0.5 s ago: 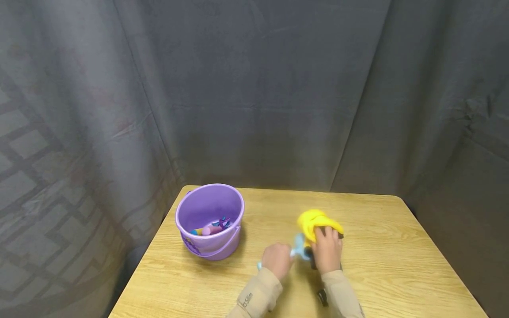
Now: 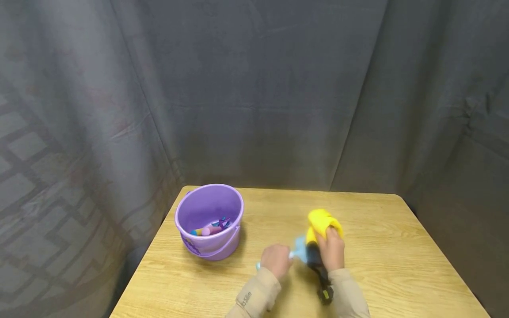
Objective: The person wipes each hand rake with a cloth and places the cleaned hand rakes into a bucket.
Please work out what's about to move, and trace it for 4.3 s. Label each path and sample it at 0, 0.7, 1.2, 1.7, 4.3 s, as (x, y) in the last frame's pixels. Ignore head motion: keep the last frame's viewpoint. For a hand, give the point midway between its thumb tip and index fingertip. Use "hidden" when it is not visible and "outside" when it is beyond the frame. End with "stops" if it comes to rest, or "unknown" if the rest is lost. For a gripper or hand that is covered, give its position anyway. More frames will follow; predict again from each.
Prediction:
light blue hand rake: (293, 254) (290, 249) (286, 243) (283, 238) (294, 248)
yellow and dark gray cloth: (319, 237) (332, 238) (343, 241) (354, 243) (308, 258)
left hand: (292, 264) (290, 262) (285, 257) (282, 252) (295, 261)
right hand: (323, 237) (348, 231) unknown

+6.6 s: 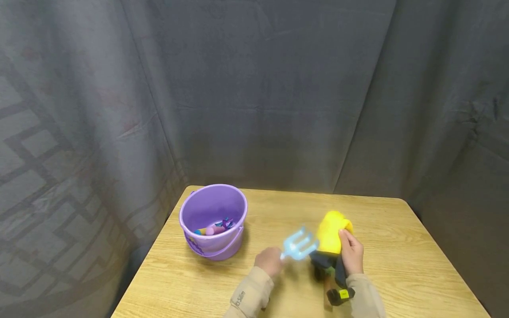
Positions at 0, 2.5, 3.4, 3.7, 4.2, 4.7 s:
yellow and dark gray cloth: (331, 247) hidden (320, 261) stops

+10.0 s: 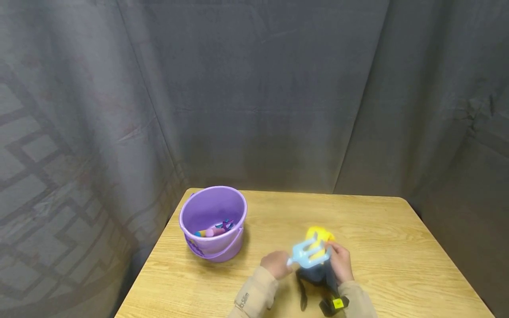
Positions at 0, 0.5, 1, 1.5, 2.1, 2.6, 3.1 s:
light blue hand rake: (294, 258) (293, 260) (293, 260) (288, 254) (279, 238) (250, 216) (222, 206)
yellow and dark gray cloth: (319, 267) (320, 266) (322, 265) (334, 255) (332, 257) stops
left hand: (293, 273) (290, 274) (290, 274) (286, 267) (275, 252) (246, 230) (219, 220)
right hand: (327, 246) (329, 248) (331, 247) (349, 242) (349, 246) (346, 246) (346, 249)

